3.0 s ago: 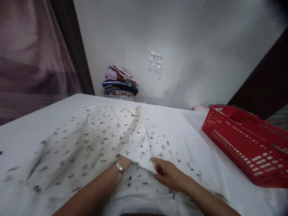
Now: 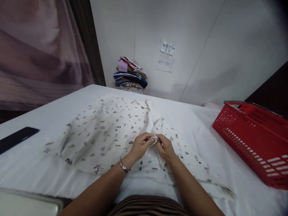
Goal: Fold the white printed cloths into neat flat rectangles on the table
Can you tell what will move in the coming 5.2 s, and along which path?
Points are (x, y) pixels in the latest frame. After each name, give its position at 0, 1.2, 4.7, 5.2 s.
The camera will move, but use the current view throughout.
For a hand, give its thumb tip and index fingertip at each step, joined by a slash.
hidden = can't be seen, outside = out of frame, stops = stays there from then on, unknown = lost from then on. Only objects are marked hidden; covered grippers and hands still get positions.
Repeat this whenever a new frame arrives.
white printed cloth: (126, 139) (127, 139) (147, 140) (146, 145)
left hand: (154, 140)/(155, 138) (152, 132)/(158, 132) (153, 92)/(151, 93) (169, 111)/(166, 111)
right hand: (157, 141)/(153, 139) (172, 145)/(167, 145) unknown

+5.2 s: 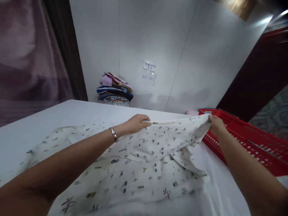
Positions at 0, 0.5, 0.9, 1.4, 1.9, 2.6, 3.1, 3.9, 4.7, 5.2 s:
white printed cloth: (130, 162) (115, 173) (111, 168) (122, 170) (125, 169) (126, 170) (128, 174) (130, 173) (120, 170) (118, 171)
left hand: (151, 123)/(149, 124) (156, 143)/(157, 145) (150, 165)/(151, 164) (112, 160)/(112, 161) unknown
right hand: (209, 112)/(207, 116) (160, 147)/(157, 136) (159, 163)/(161, 167) (170, 178)/(169, 182) (184, 162)/(182, 157) (183, 172)/(181, 168) (182, 173)/(181, 169) (182, 173)/(180, 168) (176, 147)/(177, 149) (174, 151)/(175, 154)

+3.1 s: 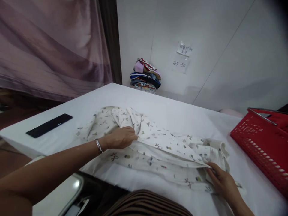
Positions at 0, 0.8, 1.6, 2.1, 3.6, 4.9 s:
white printed cloth: (153, 150) (154, 150) (147, 145) (146, 145) (150, 148) (155, 146)
left hand: (131, 139)/(132, 142) (131, 148)/(133, 149) (129, 127)/(131, 131) (152, 138)/(155, 136) (164, 143)/(164, 143) (115, 140)/(120, 142)
right hand: (206, 169)/(204, 164) (206, 169)/(204, 164) (204, 142)/(204, 145) (201, 145)/(202, 149) (181, 150)/(177, 136) (185, 147)/(183, 146)

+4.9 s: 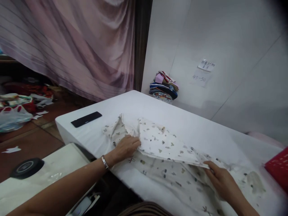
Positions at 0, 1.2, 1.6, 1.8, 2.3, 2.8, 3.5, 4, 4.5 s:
left hand: (135, 143)/(138, 145) (119, 154)/(115, 157) (119, 156)/(116, 157) (122, 158)/(118, 159) (118, 165)/(124, 161) (116, 171)/(125, 165) (122, 165)/(126, 162) (123, 168)/(125, 169) (120, 129)/(123, 124)
right hand: (205, 166)/(202, 165) (199, 179)/(196, 174) (199, 177)/(196, 173) (200, 176)/(197, 172) (202, 173)/(199, 169) (202, 173)/(200, 168) (206, 159)/(202, 156) (205, 158)/(202, 154) (206, 158)/(204, 160)

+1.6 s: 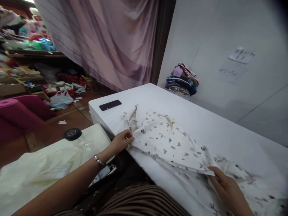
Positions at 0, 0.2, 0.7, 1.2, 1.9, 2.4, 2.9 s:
left hand: (134, 138)/(131, 138) (136, 140)/(132, 140) (132, 146)/(137, 144) (130, 150)/(138, 147) (135, 146)/(139, 145) (136, 149)/(137, 150) (136, 115)/(139, 112)
right hand: (209, 175)/(206, 171) (210, 174)/(208, 170) (213, 172)/(211, 168) (214, 172)/(211, 167) (221, 159)/(216, 156) (220, 158)/(216, 154) (221, 158)/(218, 160)

